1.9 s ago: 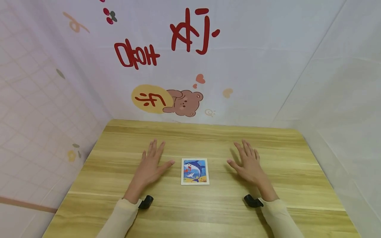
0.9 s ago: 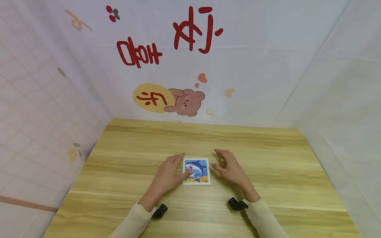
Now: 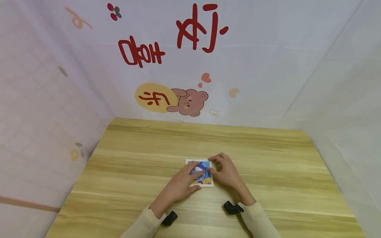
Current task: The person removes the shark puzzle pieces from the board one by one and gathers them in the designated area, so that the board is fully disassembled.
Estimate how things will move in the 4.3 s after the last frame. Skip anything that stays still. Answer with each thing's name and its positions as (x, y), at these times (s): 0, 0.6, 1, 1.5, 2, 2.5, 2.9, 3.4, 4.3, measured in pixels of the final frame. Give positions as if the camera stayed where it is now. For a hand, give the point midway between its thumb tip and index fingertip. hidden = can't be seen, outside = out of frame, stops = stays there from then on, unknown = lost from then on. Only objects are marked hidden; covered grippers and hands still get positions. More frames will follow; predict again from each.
light blue corner puzzle piece: (207, 165) (206, 165) (206, 164) (206, 165) (207, 165) (207, 164) (210, 162) (227, 156) (258, 154)
right hand: (208, 167) (208, 168) (209, 168) (208, 168) (208, 167) (209, 165) (212, 163) (229, 155) (261, 153)

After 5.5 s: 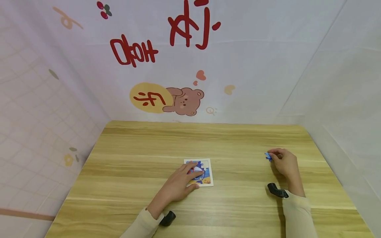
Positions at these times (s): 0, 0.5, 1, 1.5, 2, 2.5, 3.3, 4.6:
right hand: (271, 154) (270, 152) (264, 148) (252, 148) (238, 150) (221, 155) (205, 165) (202, 164)

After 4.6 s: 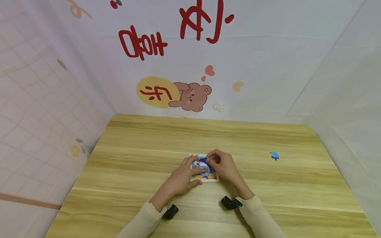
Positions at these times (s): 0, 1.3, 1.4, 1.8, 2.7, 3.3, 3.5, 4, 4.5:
dark blue shark fin puzzle piece: (203, 160) (239, 146) (243, 146) (254, 148) (263, 154) stops
right hand: (207, 160) (244, 147) (247, 147) (260, 148) (270, 155) (270, 155) (270, 156) (274, 147) (266, 141)

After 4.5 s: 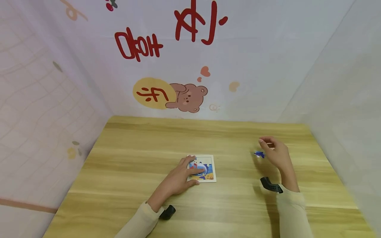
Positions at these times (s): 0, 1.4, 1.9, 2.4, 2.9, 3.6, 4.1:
right hand: (261, 140) (213, 152) (200, 159) (196, 163) stops

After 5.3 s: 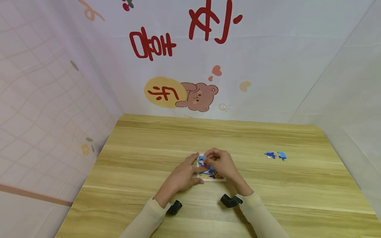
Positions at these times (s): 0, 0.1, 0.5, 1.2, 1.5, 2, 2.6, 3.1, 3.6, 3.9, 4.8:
blue and white shark nose corner puzzle piece: (203, 159) (204, 158) (218, 156) (247, 151) (256, 151) (260, 153) stops
right hand: (204, 159) (206, 159) (221, 155) (250, 149) (259, 150) (264, 151) (264, 153) (266, 147) (253, 147) (240, 152) (221, 169)

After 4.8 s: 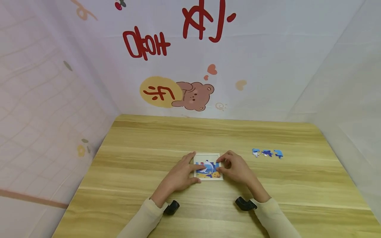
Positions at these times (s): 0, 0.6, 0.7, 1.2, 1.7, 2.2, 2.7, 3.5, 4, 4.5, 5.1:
blue shark body edge puzzle piece: (216, 167) (216, 166) (216, 166) (216, 166) (219, 161) (235, 158) (262, 156) (280, 164) stops
right hand: (218, 168) (218, 167) (218, 167) (218, 166) (224, 162) (240, 158) (267, 157) (286, 163) (286, 164) (286, 165) (287, 158)

